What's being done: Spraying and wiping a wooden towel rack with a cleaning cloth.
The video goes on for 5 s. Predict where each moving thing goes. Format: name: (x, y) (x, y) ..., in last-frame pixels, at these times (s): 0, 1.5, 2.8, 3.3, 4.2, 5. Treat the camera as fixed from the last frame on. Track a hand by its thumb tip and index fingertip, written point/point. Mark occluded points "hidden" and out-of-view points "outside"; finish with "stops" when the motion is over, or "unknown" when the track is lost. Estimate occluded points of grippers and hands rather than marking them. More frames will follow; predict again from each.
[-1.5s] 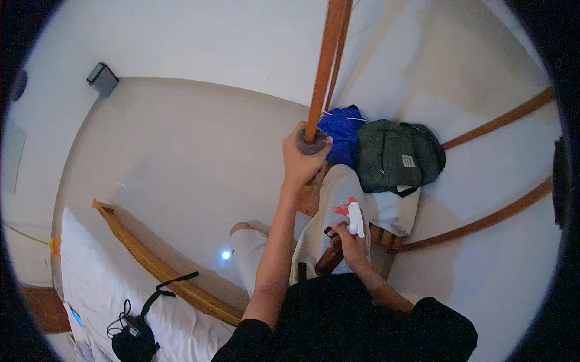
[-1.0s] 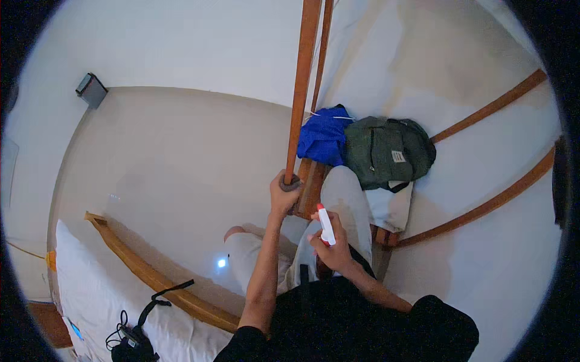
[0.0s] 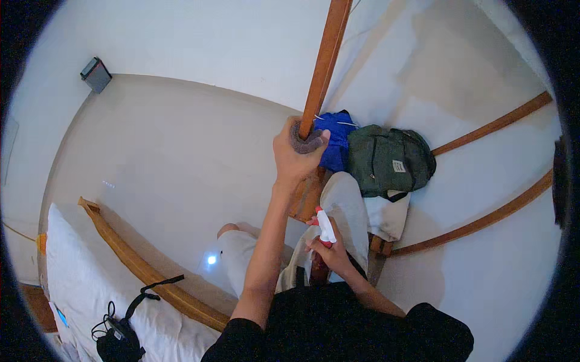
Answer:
gray-brown cleaning cloth: (305, 142) (297, 147) (284, 184) (283, 190) (280, 197) (284, 195)
left hand: (328, 133)/(310, 125) (317, 138)/(307, 132) (295, 181)/(288, 175) (296, 185)/(288, 182) (289, 202)/(287, 192) (295, 198)/(289, 195)
right hand: (310, 242)/(316, 214) (310, 242)/(319, 215) (298, 251)/(304, 222) (302, 249)/(309, 221) (301, 248)/(308, 222) (304, 244)/(310, 220)

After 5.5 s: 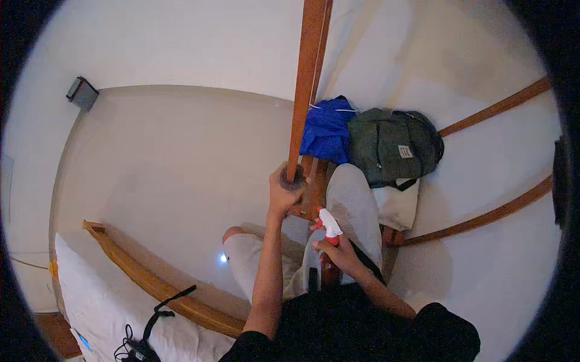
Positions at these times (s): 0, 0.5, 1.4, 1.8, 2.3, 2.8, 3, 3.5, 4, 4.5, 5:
gray-brown cleaning cloth: (292, 181) (293, 188) (281, 197) (288, 198) (288, 204) (287, 199) (285, 199) (282, 208) (279, 180) (285, 167) (283, 193)
brown spray bottle with white and red trigger: (331, 247) (329, 246) (307, 244) (311, 239) (321, 237) (321, 240) stops
left hand: (308, 179)/(299, 173) (307, 188)/(299, 183) (272, 187)/(286, 186) (299, 203)/(291, 187) (293, 212)/(289, 194) (297, 199)/(285, 192) (295, 198)/(283, 190) (291, 207)/(283, 196) (293, 180)/(282, 171) (307, 177)/(297, 168) (296, 195)/(288, 186)
right hand: (315, 244)/(319, 221) (313, 244)/(317, 219) (295, 227)/(289, 229) (309, 214)/(302, 211) (324, 211)/(312, 202) (319, 217)/(310, 216) (315, 221)/(308, 221) (316, 222)/(310, 222) (312, 224)/(305, 217) (313, 224)/(308, 219) (314, 223)/(309, 224)

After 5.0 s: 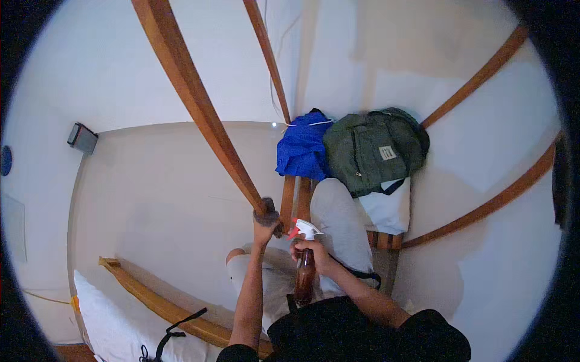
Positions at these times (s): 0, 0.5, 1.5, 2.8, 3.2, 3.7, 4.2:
gray-brown cleaning cloth: (267, 215) (260, 183) (212, 82) (264, 148) (280, 85) outside (222, 15)
brown spray bottle with white and red trigger: (305, 261) (306, 259) (330, 264) (262, 259) (253, 191) (213, 211) (213, 174)
left hand: (281, 216)/(272, 208) (280, 186)/(266, 177) (242, 83)/(211, 66) (275, 159)/(249, 107) (283, 117)/(275, 59) (276, 7)/outside (147, 59)/outside
right hand: (297, 243)/(293, 243) (297, 241)/(293, 246) (331, 246)/(332, 250) (250, 250)/(247, 240) (235, 198)/(243, 188) (221, 176)/(223, 188) (220, 154)/(219, 159)

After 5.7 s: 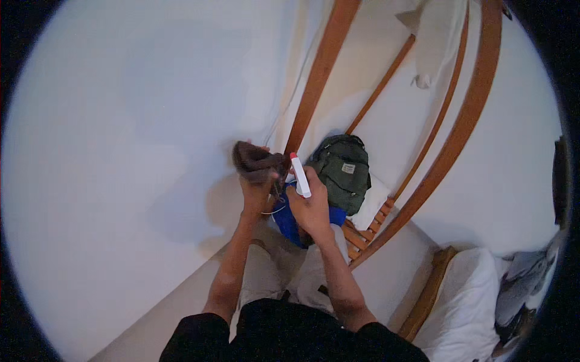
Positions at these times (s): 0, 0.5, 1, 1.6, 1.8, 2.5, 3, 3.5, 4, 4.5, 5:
gray-brown cleaning cloth: (258, 163) (292, 152) (282, 163) (282, 167) (290, 139) (293, 142) (292, 164) (299, 156) (287, 169) (301, 111) (287, 143)
brown spray bottle with white and red trigger: (304, 199) (320, 225) (322, 274) (304, 274) (304, 271) (307, 271) (308, 270) (325, 188) (322, 172) (320, 182) (297, 198)
left hand: (277, 171)/(260, 147) (307, 158)/(282, 127) (297, 166)/(274, 142) (294, 164)/(285, 155) (313, 135)/(299, 126) (313, 143)/(304, 126) (307, 166)/(299, 154) (319, 160)/(312, 146) (301, 170)/(294, 154) (323, 110)/(312, 104) (303, 137)/(292, 132)
right hand: (290, 186)/(296, 168) (312, 211)/(313, 196) (307, 266)/(314, 249) (287, 269)/(289, 254) (288, 264)/(290, 248) (291, 266)/(295, 247) (291, 259)/(296, 245) (327, 171)/(330, 168) (315, 160)/(319, 154) (308, 169)/(310, 169) (284, 186)/(295, 168)

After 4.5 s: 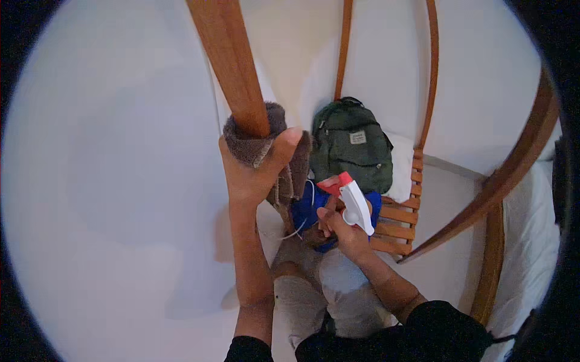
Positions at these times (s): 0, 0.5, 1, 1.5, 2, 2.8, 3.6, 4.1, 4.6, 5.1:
gray-brown cleaning cloth: (263, 149) (272, 183) (277, 199) (271, 171) (282, 212) (303, 209) (291, 205) (285, 212) (283, 231) (284, 220)
brown spray bottle with white and red trigger: (343, 217) (327, 273) (336, 280) (331, 268) (331, 265) (338, 235) (346, 251) (331, 263) (338, 261) (341, 261)
left hand: (298, 129)/(274, 122) (290, 168)/(270, 162) (297, 187)/(283, 183) (302, 155)/(278, 142) (298, 214)/(285, 197) (304, 215)/(304, 220) (307, 198)/(293, 186) (310, 199)/(276, 184) (267, 240)/(270, 200) (298, 221)/(288, 197)
right hand: (320, 208)/(322, 205) (301, 263)/(304, 239) (310, 272)/(314, 248) (312, 270)/(314, 240) (314, 259)/(317, 239) (333, 236)/(331, 215) (335, 253)/(331, 229) (318, 264)/(313, 243) (324, 255)/(321, 240) (327, 256)/(324, 241)

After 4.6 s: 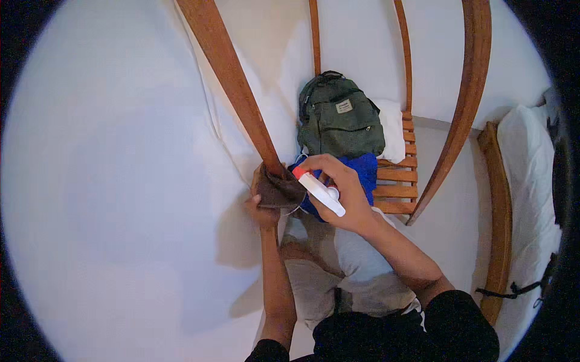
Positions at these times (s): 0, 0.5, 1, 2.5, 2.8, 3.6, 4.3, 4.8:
gray-brown cleaning cloth: (277, 188) (276, 175) (280, 182) (293, 177) (280, 142) (281, 158) stops
brown spray bottle with white and red trigger: (329, 194) (332, 193) (333, 197) (332, 200) (330, 212) (340, 202) stops
left hand: (262, 196)/(263, 162) (289, 173)/(277, 153) (291, 170)/(279, 169) (301, 173)/(292, 172) (295, 133)/(280, 134) (295, 142)/(283, 145) stops
right hand: (315, 191)/(306, 169) (317, 191)/(309, 169) (318, 195)/(307, 173) (311, 202)/(300, 182) (308, 216)/(299, 194) (316, 205)/(311, 183) stops

